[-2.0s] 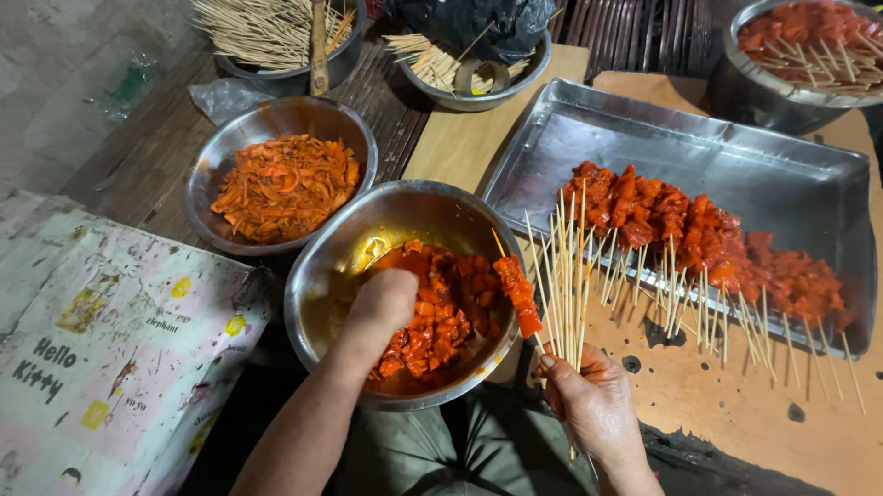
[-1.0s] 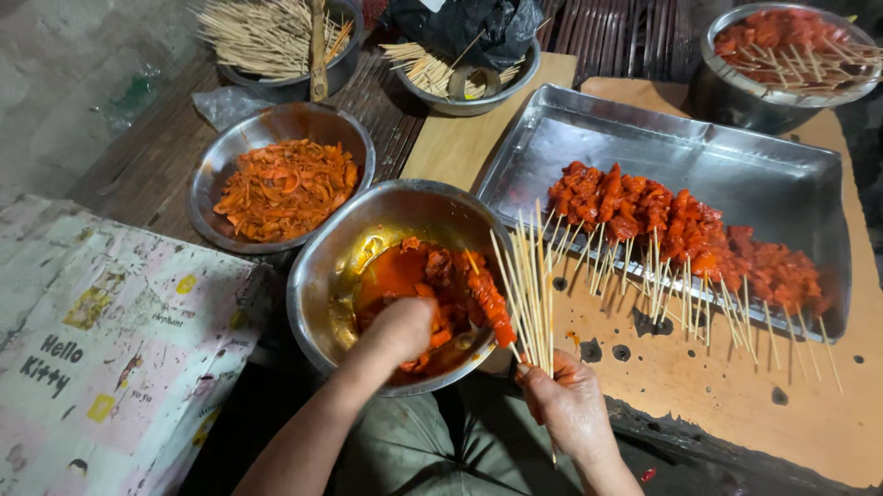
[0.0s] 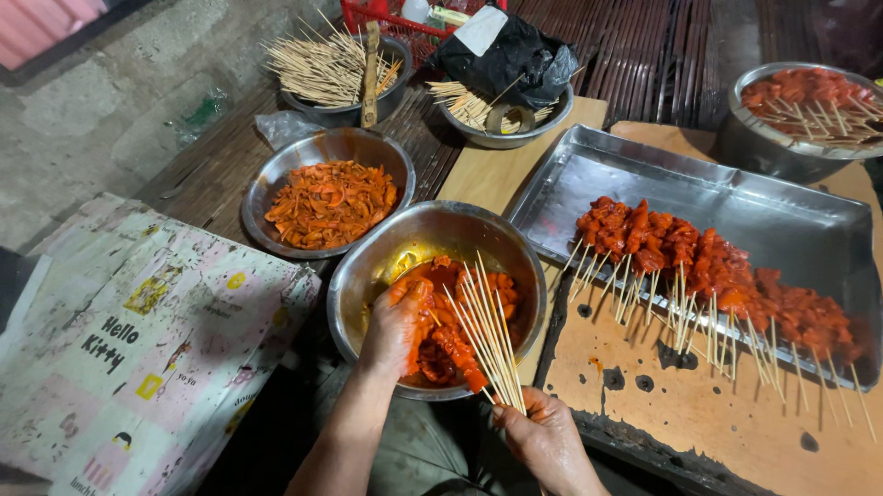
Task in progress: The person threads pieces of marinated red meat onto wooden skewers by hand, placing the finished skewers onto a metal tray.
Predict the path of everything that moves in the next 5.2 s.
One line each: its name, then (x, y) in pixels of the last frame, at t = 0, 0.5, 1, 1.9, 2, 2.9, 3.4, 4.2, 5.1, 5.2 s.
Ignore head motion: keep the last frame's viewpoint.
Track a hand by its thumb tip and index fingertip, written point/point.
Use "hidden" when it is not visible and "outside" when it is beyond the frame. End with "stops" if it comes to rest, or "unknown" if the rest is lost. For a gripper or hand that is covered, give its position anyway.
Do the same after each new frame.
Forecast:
bundle of bare wooden skewers: (493, 347) (486, 340) (560, 322) (795, 294) (809, 300) (527, 351) (507, 361) (502, 359) (494, 362) (493, 361)
skewer loaded with red meat: (462, 358) (454, 356) (517, 309) hidden hidden hidden hidden hidden hidden hidden
single wooden skewer: hidden hidden hidden hidden hidden (486, 348) (473, 367) (465, 370) (461, 378) (461, 377)
left hand: (422, 284)/(433, 267) (428, 300)/(439, 289) (430, 308)/(427, 295) (384, 321)/(389, 300) (386, 325)/(391, 312) (418, 302)/(432, 298) (415, 300)/(420, 285) (422, 310)/(427, 300) (412, 310)/(424, 306) (410, 308)/(420, 304)
right hand: (500, 411)/(496, 415) (487, 403)/(481, 402) (560, 385)/(553, 370) (768, 346)/(768, 355) (776, 359)/(777, 359) (525, 410)/(516, 408) (512, 422)/(509, 427) (498, 418)/(492, 416) (501, 424)/(492, 424) (501, 423)/(494, 423)

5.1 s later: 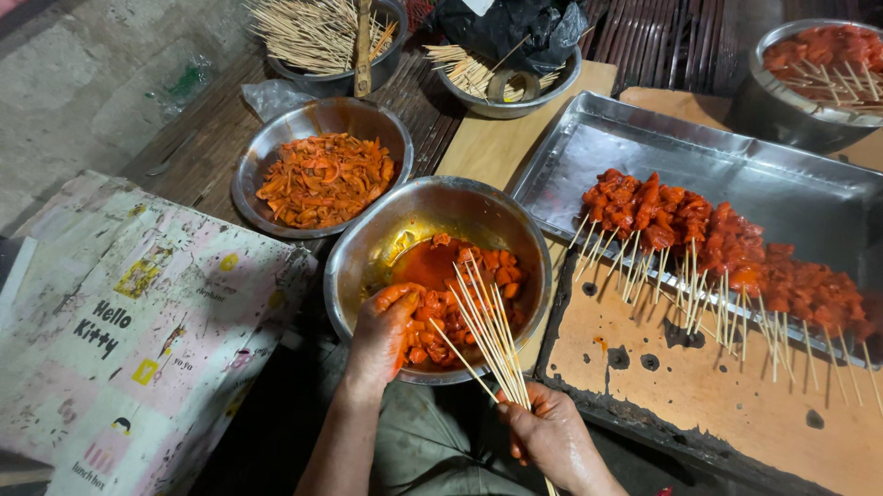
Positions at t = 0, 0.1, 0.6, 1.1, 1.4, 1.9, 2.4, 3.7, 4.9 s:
bundle of bare wooden skewers: (498, 344) (497, 344) (554, 325) (537, 321) (500, 342) (490, 340) (500, 302) (537, 313) (503, 313)
single wooden skewer: (464, 361) (464, 360) (512, 327) (497, 326) (460, 347) (453, 349) (456, 299) (494, 312) (462, 314)
piece of marinated red meat: hidden hidden hidden hidden hidden (413, 275) (464, 300) (502, 323) (468, 322)
left hand: (412, 293)/(424, 288) (410, 291)/(420, 286) (399, 295)/(401, 289) (431, 295)/(436, 289) (412, 268)/(419, 259) (416, 279)/(421, 266) (464, 311)/(468, 295) (428, 264)/(433, 260) (422, 287)/(431, 279)
right hand: (506, 407)/(496, 407) (506, 406)/(498, 406) (556, 384)/(547, 389) (537, 388)/(530, 390) (503, 397)/(494, 400) (485, 397)/(479, 398) (491, 358)/(484, 355) (527, 373)/(521, 374) (496, 362)/(489, 369)

